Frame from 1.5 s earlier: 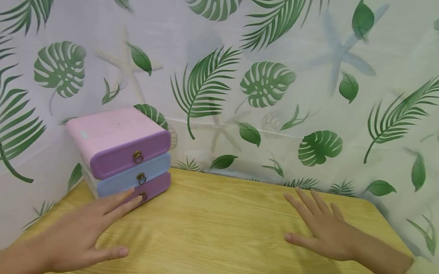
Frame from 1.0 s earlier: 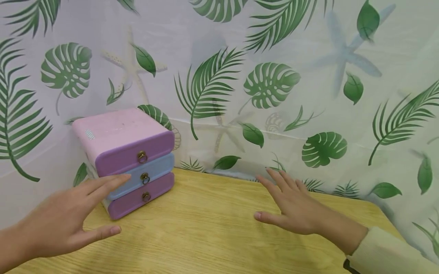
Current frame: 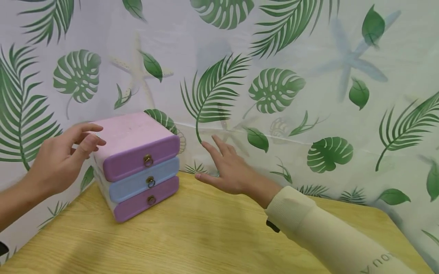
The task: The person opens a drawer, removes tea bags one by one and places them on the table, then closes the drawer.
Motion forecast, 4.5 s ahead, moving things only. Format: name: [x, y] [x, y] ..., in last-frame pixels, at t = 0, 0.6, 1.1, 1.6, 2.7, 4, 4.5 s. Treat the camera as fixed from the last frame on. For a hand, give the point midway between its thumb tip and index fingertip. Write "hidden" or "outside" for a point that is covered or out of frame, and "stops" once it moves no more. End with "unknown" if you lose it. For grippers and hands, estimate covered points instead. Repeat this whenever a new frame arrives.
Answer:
pink three-drawer organizer box: [134, 161] [134, 161] [134, 161] [136, 163] [137, 163] [169, 170] [189, 173]
purple drawer with ring pull: [143, 158] [143, 158] [143, 158] [143, 159] [143, 162] [173, 173] [193, 176]
left hand: [117, 134] [111, 123] [114, 125] [116, 128] [122, 124] [156, 125] [175, 126]
right hand: [208, 156] [196, 148] [179, 152] [163, 142] [159, 151] [193, 160] [213, 164]

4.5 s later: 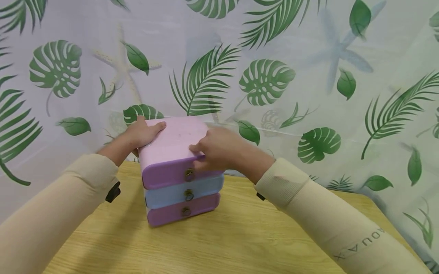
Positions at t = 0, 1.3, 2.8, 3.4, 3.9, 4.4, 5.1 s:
pink three-drawer organizer box: [180, 167] [227, 172] [244, 176] [246, 172] [246, 168] stops
purple drawer with ring pull: [185, 170] [232, 179] [246, 185] [248, 179] [247, 173] [248, 172] [248, 169]
left hand: [165, 121] [211, 123] [227, 146] [231, 156] [232, 152] stops
right hand: [205, 158] [251, 165] [268, 176] [269, 170] [268, 167] stops

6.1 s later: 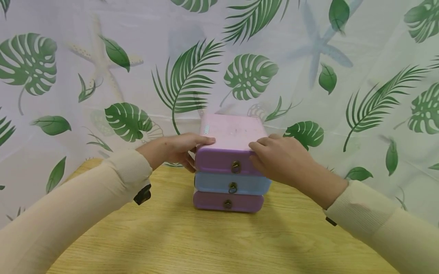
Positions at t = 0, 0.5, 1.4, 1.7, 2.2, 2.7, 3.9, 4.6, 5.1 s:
right hand: [261, 155] [251, 172] [242, 179] [243, 181] [243, 180] [243, 178] [246, 177] [249, 178] [245, 175]

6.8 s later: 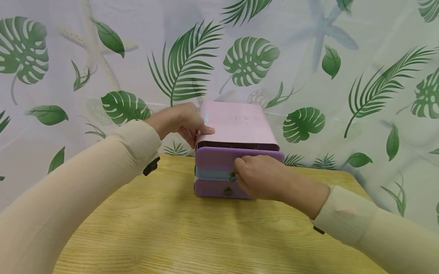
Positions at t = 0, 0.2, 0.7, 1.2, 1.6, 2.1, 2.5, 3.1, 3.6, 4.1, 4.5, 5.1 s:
purple drawer with ring pull: [239, 160] [240, 161] [240, 163] [240, 164] [241, 166] [241, 168] [241, 171] [241, 173] [241, 174] [241, 176] [242, 178] [241, 181]
right hand: [247, 172] [248, 173] [248, 177] [248, 179] [249, 182] [250, 186] [250, 189] [250, 194] [250, 198] [250, 201] [249, 207] [250, 214]

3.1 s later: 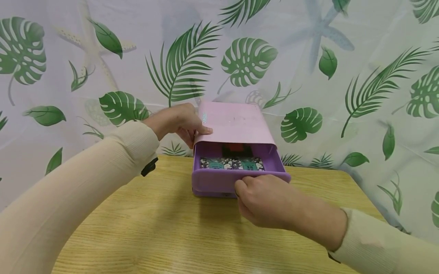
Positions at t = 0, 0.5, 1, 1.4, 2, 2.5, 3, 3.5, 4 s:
purple drawer with ring pull: [239, 173] [239, 174] [239, 176] [240, 178] [239, 181] stops
right hand: [248, 194] [248, 197] [248, 201] [247, 207] [248, 213] [249, 220] [249, 220] [251, 216] [259, 187]

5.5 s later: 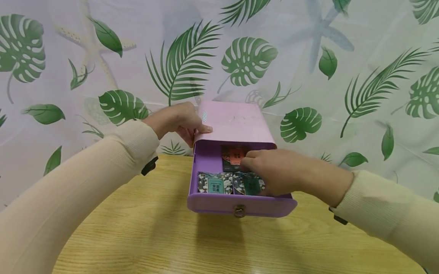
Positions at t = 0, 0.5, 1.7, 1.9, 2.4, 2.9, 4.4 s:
floral tea bag with teal label: [250, 184] [249, 183] [251, 184] [252, 183] [255, 178] [262, 169] [299, 142]
right hand: [254, 180] [255, 178] [254, 180] [253, 181] [256, 175] [262, 169] [293, 144]

